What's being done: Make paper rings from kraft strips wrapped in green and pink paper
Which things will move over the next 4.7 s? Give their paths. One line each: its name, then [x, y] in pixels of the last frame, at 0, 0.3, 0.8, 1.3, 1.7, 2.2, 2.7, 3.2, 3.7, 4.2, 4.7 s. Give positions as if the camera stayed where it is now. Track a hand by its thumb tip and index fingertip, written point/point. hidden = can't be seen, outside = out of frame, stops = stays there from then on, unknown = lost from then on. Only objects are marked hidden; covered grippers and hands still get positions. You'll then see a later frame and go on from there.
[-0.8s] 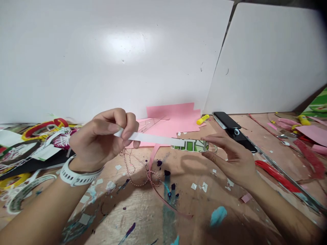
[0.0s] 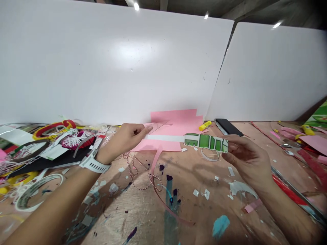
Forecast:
green-printed kraft ring: [206, 142] [201, 142] [190, 152] [184, 153] [190, 168] [190, 169] [190, 167] [192, 162] [193, 157] stops
white tape backing strip: [163, 138] [163, 151] [166, 154] [168, 157] [180, 170] [176, 166] [178, 167] [178, 165] [174, 161] stops
left hand: [151, 130]/[138, 140] [155, 135]/[152, 138] [176, 161]/[180, 147] [178, 161]/[184, 149] [184, 175]/[189, 167] [184, 174]/[184, 172] [181, 176]/[185, 174] [179, 167]/[183, 165] [171, 158]/[172, 161] [166, 154]/[165, 157] [163, 154]/[161, 158]
right hand: [221, 152]/[225, 140] [217, 152]/[218, 139] [206, 160]/[204, 146] [200, 164]/[201, 141] [193, 178]/[189, 159] [195, 174]/[186, 162] [194, 176]/[186, 163] [196, 169]/[191, 156] [199, 165]/[196, 152] stops

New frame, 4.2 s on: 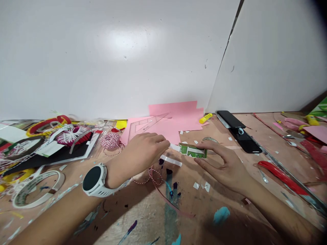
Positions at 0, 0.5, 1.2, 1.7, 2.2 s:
green-printed kraft ring: [194, 151] [193, 151] [193, 151] [189, 152] [185, 154]
left hand: [165, 149]/[164, 152] [161, 148]/[159, 153] [164, 148]/[168, 144] [176, 161]/[173, 157] [176, 161]/[176, 165]
right hand: [200, 160]/[197, 147] [200, 159]/[197, 147] [199, 160]/[195, 148] [196, 164]/[191, 153] [196, 163]/[192, 154]

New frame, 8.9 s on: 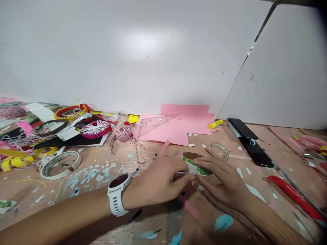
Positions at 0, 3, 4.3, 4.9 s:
green-printed kraft ring: [197, 165] hidden [205, 169] [208, 170]
white tape backing strip: hidden [162, 177] hidden [176, 155]

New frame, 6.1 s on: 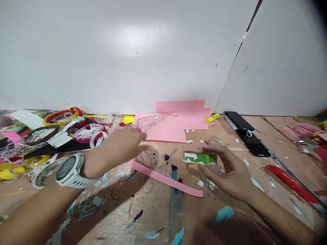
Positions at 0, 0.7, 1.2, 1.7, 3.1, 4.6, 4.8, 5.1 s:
pink paper strip: [165, 179] [147, 170] [179, 183] [191, 175] [174, 161] [178, 168] [175, 165] [174, 166]
left hand: [149, 147]/[142, 145] [180, 189]/[184, 187] [179, 189]/[193, 189] [196, 176]/[201, 181] [185, 149]/[181, 151] [188, 155]/[186, 157] [186, 152]/[185, 150] [184, 151]/[184, 150]
right hand: [201, 166]/[203, 149] [200, 165]/[202, 148] [202, 164]/[202, 148] [202, 164]/[203, 148] [202, 163]/[202, 147] [195, 168]/[194, 151] stops

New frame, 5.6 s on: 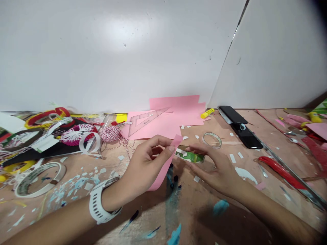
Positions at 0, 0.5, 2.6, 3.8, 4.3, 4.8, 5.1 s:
pink paper strip: [165, 168] [163, 169] [217, 199] hidden [226, 194] [216, 193] [216, 194]
left hand: [177, 147]/[176, 149] [169, 149]/[166, 152] [184, 169]/[188, 169] [189, 149]/[190, 151] [194, 154]/[196, 155] [197, 158]/[197, 163] [197, 158]/[198, 163]
right hand: [191, 164]/[189, 146] [189, 166]/[179, 156] [205, 160]/[204, 164] unknown

